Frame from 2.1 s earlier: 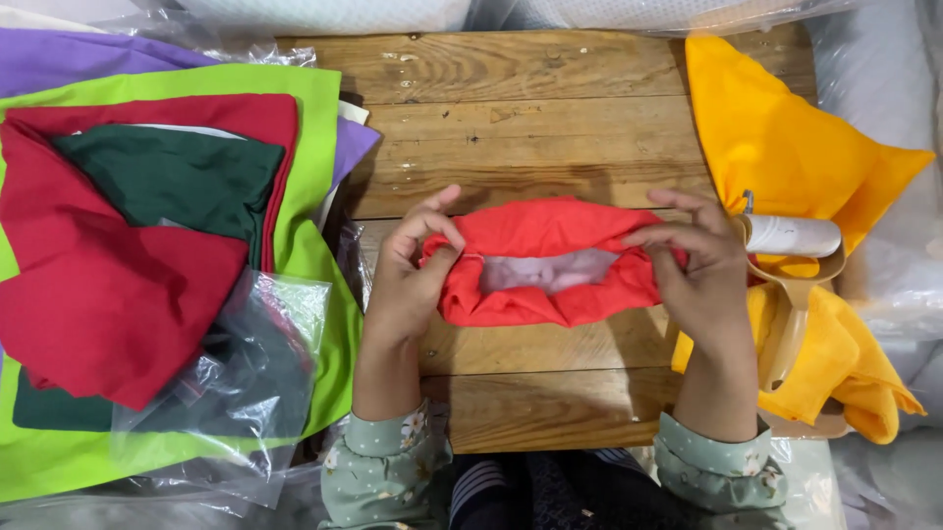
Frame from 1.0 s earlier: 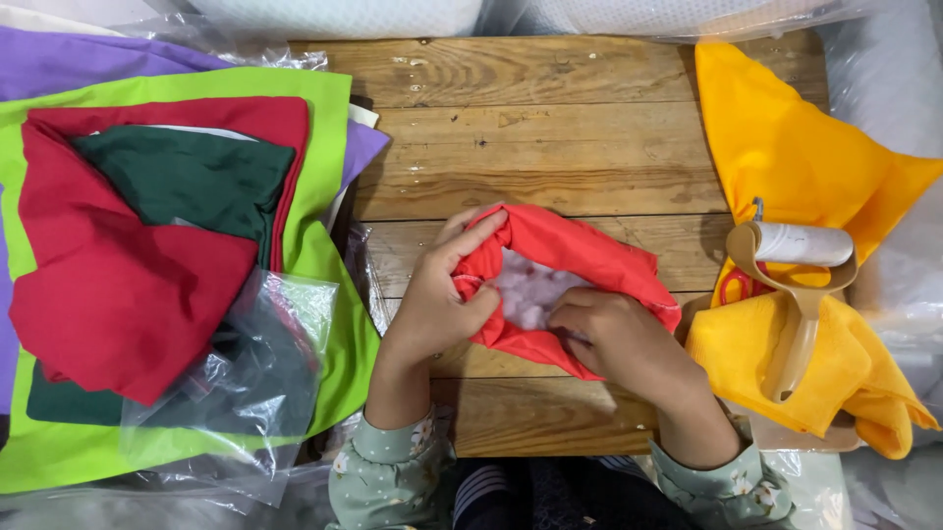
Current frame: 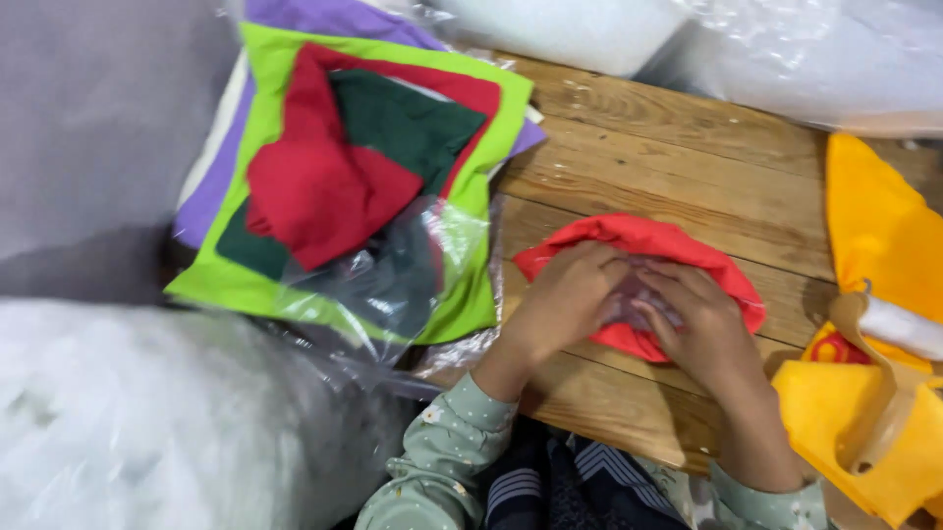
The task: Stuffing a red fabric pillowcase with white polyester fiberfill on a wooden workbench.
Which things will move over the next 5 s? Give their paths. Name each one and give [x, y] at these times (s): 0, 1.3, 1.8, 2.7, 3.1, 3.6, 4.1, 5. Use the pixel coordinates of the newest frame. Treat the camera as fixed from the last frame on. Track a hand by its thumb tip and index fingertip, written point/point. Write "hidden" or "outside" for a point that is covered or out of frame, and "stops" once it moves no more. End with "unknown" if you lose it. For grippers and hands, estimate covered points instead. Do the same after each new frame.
small clump of white fiberfill: hidden hidden hidden [221, 445] [432, 359] [669, 246] [646, 258] [629, 255]
left hand: [621, 301]/[627, 272] outside outside outside [383, 500]/[253, 439] [665, 269]/[678, 221] [646, 290]/[648, 235] [613, 264]/[637, 235]
right hand: [637, 306]/[638, 279] outside outside [227, 503]/[257, 473] [428, 401]/[455, 393] [650, 299]/[690, 235] [690, 273]/[709, 273] [644, 326]/[646, 281]

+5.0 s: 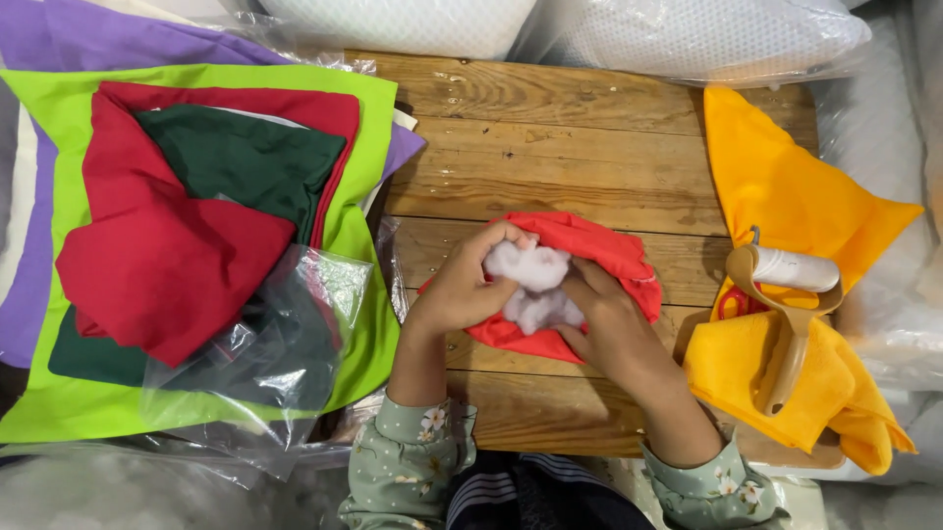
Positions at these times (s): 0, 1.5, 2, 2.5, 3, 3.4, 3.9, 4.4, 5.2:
red fabric pillowcase: [560, 286] [570, 287] stops
small clump of white fiberfill: [526, 266] [544, 254] [533, 268] [568, 279] [573, 291] [478, 251] [562, 286] [552, 294] [533, 286]
left hand: [512, 279]/[530, 243] [510, 281]/[510, 252] [530, 284]/[538, 259] [567, 307]/[566, 282] [570, 270]/[570, 278] [481, 235]/[460, 253] [555, 270]/[572, 241] [565, 280]/[560, 275] [537, 274]/[535, 255]
right hand: [559, 330]/[552, 283] [619, 278]/[625, 270] [589, 295]/[577, 302] [575, 300]/[586, 252] [597, 286]/[593, 283] [693, 243]/[695, 243] [590, 297]/[615, 290] [580, 292]/[580, 286] [574, 327]/[574, 317]

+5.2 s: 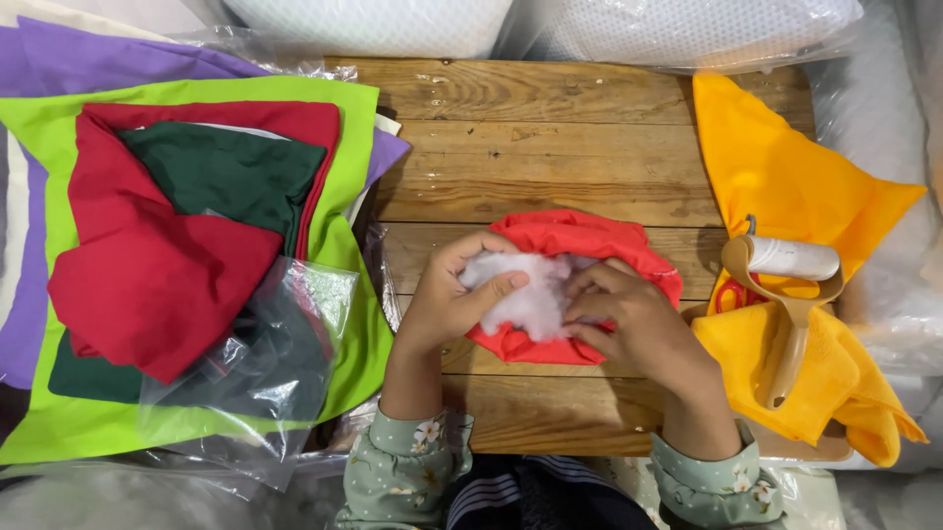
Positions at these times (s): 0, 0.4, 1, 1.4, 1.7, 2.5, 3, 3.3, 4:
small clump of white fiberfill: [519, 290] [509, 278] [545, 296] [551, 293] [510, 295] [525, 296] [532, 286] [515, 294] [514, 297]
left hand: [522, 277]/[520, 258] [523, 264]/[518, 247] [557, 300]/[563, 272] [511, 278]/[514, 270] [484, 281]/[504, 258] [498, 274]/[515, 238] [498, 278]/[518, 240] [505, 281]/[525, 250] [493, 291]/[504, 243]
right hand: [564, 328]/[564, 319] [560, 336]/[552, 340] [561, 314]/[571, 261] [615, 269]/[606, 269] [516, 313]/[506, 284] [520, 318]/[509, 282] [533, 304]/[527, 284] [531, 316]/[541, 300] [521, 336]/[512, 292]

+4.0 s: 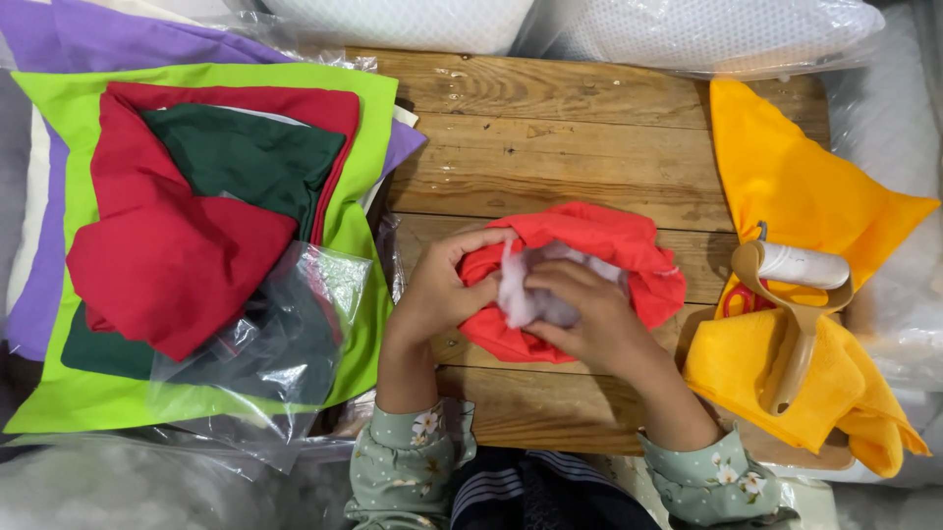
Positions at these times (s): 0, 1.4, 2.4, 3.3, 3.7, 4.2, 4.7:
red fabric pillowcase: [572, 281] [553, 261] [567, 290] [585, 300] [580, 301] [581, 307] [591, 298]
left hand: [503, 282]/[515, 235] [527, 295]/[542, 258] [524, 333]/[548, 266] [549, 335]/[564, 278] [549, 301]/[556, 268] [540, 313]/[539, 303] [527, 311]/[521, 293]
right hand: [528, 328]/[522, 284] [552, 289]/[552, 281] [571, 331]/[552, 280] [581, 302]/[564, 287] [582, 332]/[579, 327] [599, 340]/[592, 325] [595, 314]/[583, 273]

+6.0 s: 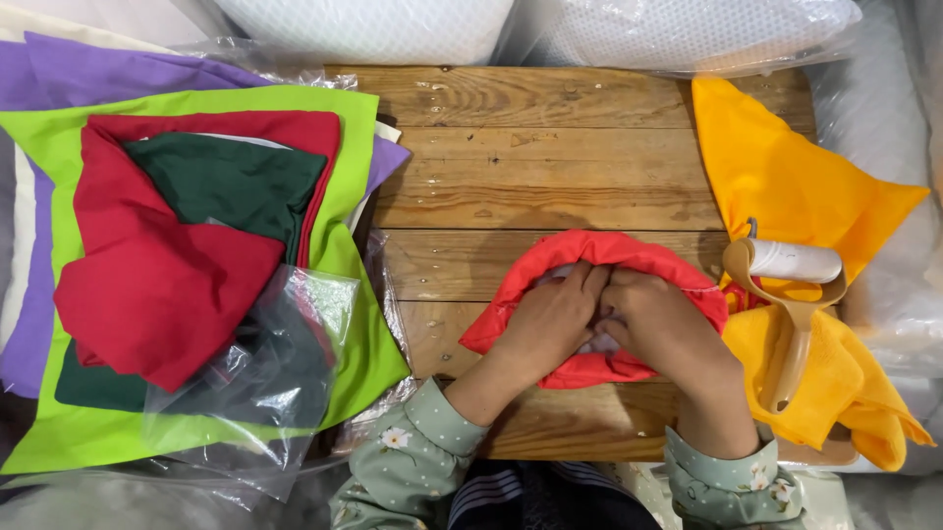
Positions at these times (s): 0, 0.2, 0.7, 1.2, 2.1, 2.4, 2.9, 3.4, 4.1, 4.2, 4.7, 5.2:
large clump of white fiberfill: hidden hidden hidden hidden hidden hidden hidden outside outside outside [605, 295] [582, 268]
left hand: [587, 338]/[599, 279] [565, 297]/[570, 292] [571, 339]/[553, 314] [535, 303]/[520, 302] outside outside outside outside outside outside [602, 406]/[620, 209] [580, 291]/[584, 221]
right hand: [607, 326]/[606, 321] [612, 333]/[614, 332] [585, 323]/[574, 295] [574, 337]/[571, 339] outside outside outside outside outside outside [635, 319]/[651, 298] [603, 331]/[622, 229]

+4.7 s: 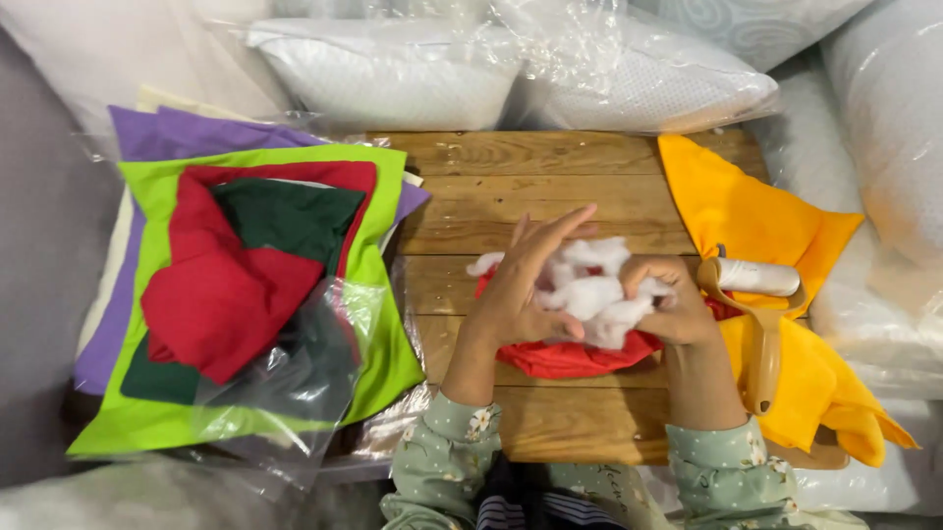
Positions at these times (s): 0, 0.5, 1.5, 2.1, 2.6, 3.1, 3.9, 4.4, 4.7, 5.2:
large clump of white fiberfill: [589, 290] [570, 272] [502, 248] [522, 245] [573, 270] [587, 292] [579, 279] [537, 252] [482, 225] [518, 238]
left hand: [585, 358]/[591, 211] [570, 291]/[570, 232] [536, 248]/[504, 226] [539, 262]/[515, 209] [541, 280]/[547, 231] [605, 354]/[602, 233] [605, 305]/[594, 235] [517, 253]/[532, 244] [475, 238]/[475, 231] [532, 253]/[519, 239]
right hand: [621, 320]/[634, 304] [592, 326]/[602, 241] [572, 308]/[566, 298] [564, 334]/[557, 300] [594, 302]/[632, 272] [588, 285]/[600, 269] [598, 289]/[599, 279] [611, 278]/[613, 277] [559, 292]/[549, 275] [538, 320]/[529, 322]

